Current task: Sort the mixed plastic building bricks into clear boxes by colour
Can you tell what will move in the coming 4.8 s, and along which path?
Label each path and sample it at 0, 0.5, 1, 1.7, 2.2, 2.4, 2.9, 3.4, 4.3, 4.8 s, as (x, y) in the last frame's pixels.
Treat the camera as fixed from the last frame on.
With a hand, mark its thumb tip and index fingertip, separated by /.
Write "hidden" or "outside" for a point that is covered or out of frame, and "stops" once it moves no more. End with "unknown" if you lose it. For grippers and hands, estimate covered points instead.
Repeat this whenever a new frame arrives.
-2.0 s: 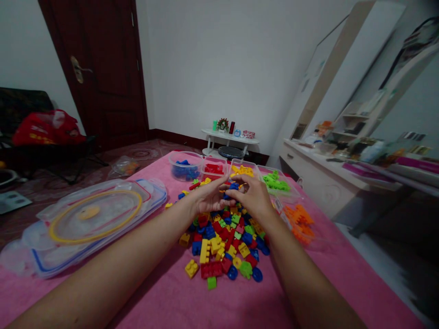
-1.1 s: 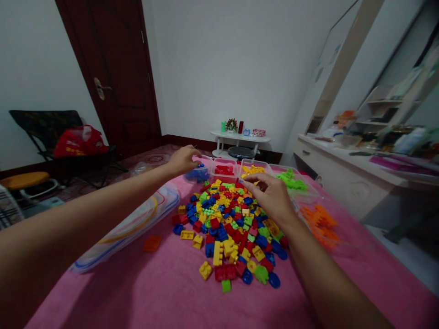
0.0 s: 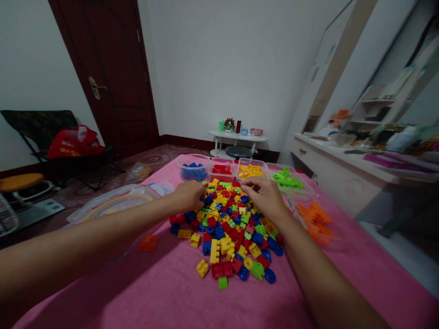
handful of blue bricks: hidden (218, 203) (217, 186) hidden hidden hidden hidden hidden hidden hidden
handful of red bricks: hidden hidden hidden hidden hidden hidden hidden (233, 201) (244, 189) (236, 185)
left hand: (201, 202)/(202, 200) (221, 195)/(228, 198) (225, 177)/(225, 180) (221, 175)/(219, 176) (214, 195)/(218, 193) (213, 190)/(217, 190) (210, 191)/(215, 188) (226, 197)/(231, 193) (239, 180)/(246, 188) (240, 174)/(244, 178)
right hand: (243, 188)/(239, 188) (245, 193)/(241, 184) (241, 183)/(237, 176) (242, 188)/(236, 185) (230, 211)/(225, 199) (231, 209)/(223, 198) (233, 207)/(229, 203) (235, 205)/(231, 198) (245, 189)/(240, 182) (256, 177)/(253, 169)

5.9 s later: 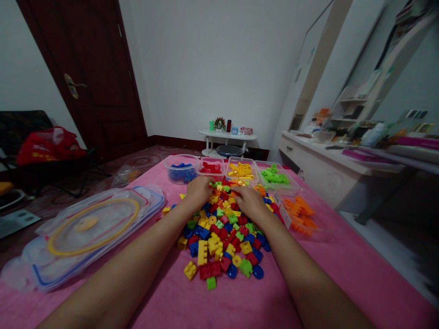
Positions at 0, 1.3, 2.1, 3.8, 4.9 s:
handful of red bricks: hidden (223, 187) (233, 188) hidden hidden
left hand: (211, 188)/(214, 183) (221, 183)/(225, 183) (220, 195)/(221, 193) unknown
right hand: (237, 197)/(231, 189) (223, 193)/(219, 179) (234, 183)/(235, 184) (253, 165)/(252, 172) (255, 178)/(253, 180)

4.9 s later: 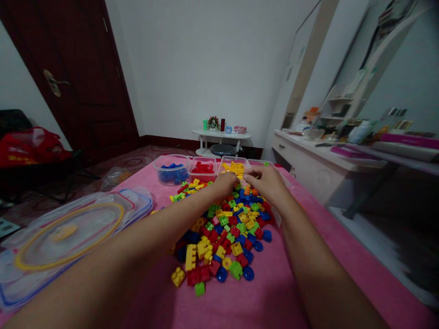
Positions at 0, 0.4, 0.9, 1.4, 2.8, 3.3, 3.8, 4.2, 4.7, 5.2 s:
handful of yellow bricks: hidden hidden (199, 182) hidden (213, 186) (220, 190) (222, 193) hidden hidden hidden
left hand: (233, 186)/(238, 185) (230, 181)/(234, 180) (212, 184)/(211, 183) (214, 205)/(218, 202) (217, 194)/(219, 189) (224, 190)/(223, 191) unknown
right hand: (245, 177)/(243, 179) (243, 205)/(240, 202) (235, 209)/(233, 206) (231, 209)/(229, 205) (219, 188)/(218, 182) (217, 195)/(216, 188) (214, 197)/(210, 187) (222, 174)/(227, 169) (236, 165)/(241, 159) (249, 187)/(250, 184)

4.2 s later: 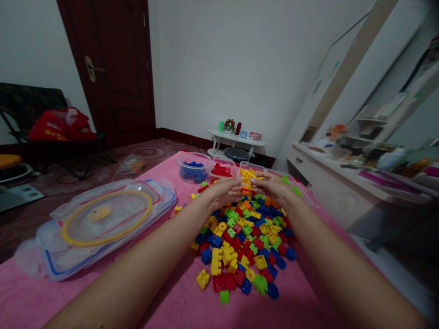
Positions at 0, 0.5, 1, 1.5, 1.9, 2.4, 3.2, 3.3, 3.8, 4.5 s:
small orange brick: hidden hidden hidden (266, 201) (285, 190) hidden hidden hidden hidden hidden
handful of orange bricks: hidden hidden hidden hidden hidden hidden (240, 198) (240, 198) (239, 202) (254, 195)
left hand: (245, 180)/(243, 181) (234, 184)/(235, 180) (234, 191)/(237, 190) (228, 192)/(231, 188) (229, 201)/(232, 201) (228, 200)/(231, 200) (229, 203)/(231, 200) (229, 204)/(230, 202) (229, 202)/(234, 199) (247, 199)/(247, 198)
right hand: (249, 182)/(254, 177) (259, 174)/(264, 168) (272, 199)/(272, 196) (265, 207)/(264, 196) (283, 199)/(285, 188) (310, 200)/(308, 195) (259, 219)/(252, 212) (257, 217)/(253, 214) (251, 216)/(248, 206) (254, 208)/(255, 187)

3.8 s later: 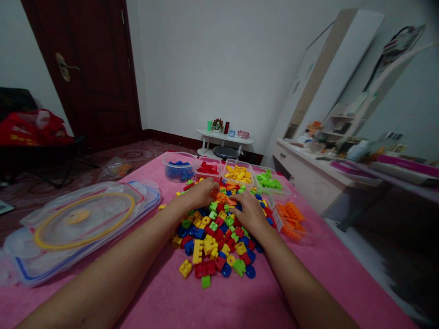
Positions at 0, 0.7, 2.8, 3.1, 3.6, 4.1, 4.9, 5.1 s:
handful of orange bricks: (223, 196) (234, 188) hidden hidden hidden hidden hidden hidden
handful of blue bricks: hidden hidden hidden hidden (229, 201) (181, 159) (186, 169) hidden
left hand: (213, 197)/(218, 194) (228, 192)/(228, 192) (242, 193)/(243, 199) (241, 188)/(243, 199) (237, 189)/(239, 192) (195, 143)/(189, 144) (184, 179)/(180, 182) (183, 181)/(182, 181)
right hand: (233, 208)/(231, 200) (232, 199)/(234, 181) (265, 234)/(258, 228) (270, 224)/(264, 218) (243, 192)/(246, 186) (242, 193)/(240, 192) (238, 197)/(236, 198) (201, 223)/(195, 219)

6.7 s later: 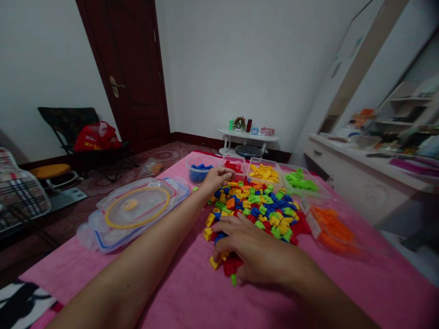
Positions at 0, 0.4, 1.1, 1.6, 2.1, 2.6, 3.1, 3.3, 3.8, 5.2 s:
small orange pieces: hidden hidden hidden (257, 191) (337, 204) hidden hidden hidden hidden hidden
small green square brick: (234, 280) (226, 262) stops
handful of red bricks: hidden hidden hidden hidden hidden hidden (229, 228) (249, 200) (277, 218) (240, 168)
left hand: (232, 175)/(235, 173) (235, 183)/(237, 182) (227, 203)/(232, 200) (251, 191)/(253, 189) (248, 195)/(255, 187) (242, 196)/(247, 192) (241, 189)/(238, 193) (242, 188)/(241, 192) (244, 231)/(253, 235) (240, 158)/(242, 164)
right hand: (235, 276)/(220, 263) (249, 214)/(247, 212) (271, 203)/(261, 196) (253, 196)/(250, 184) (332, 194)/(331, 187) (270, 205)/(258, 199) (232, 230)/(231, 222) (248, 206)/(249, 203) (282, 224)/(282, 222) (274, 185)/(269, 180)

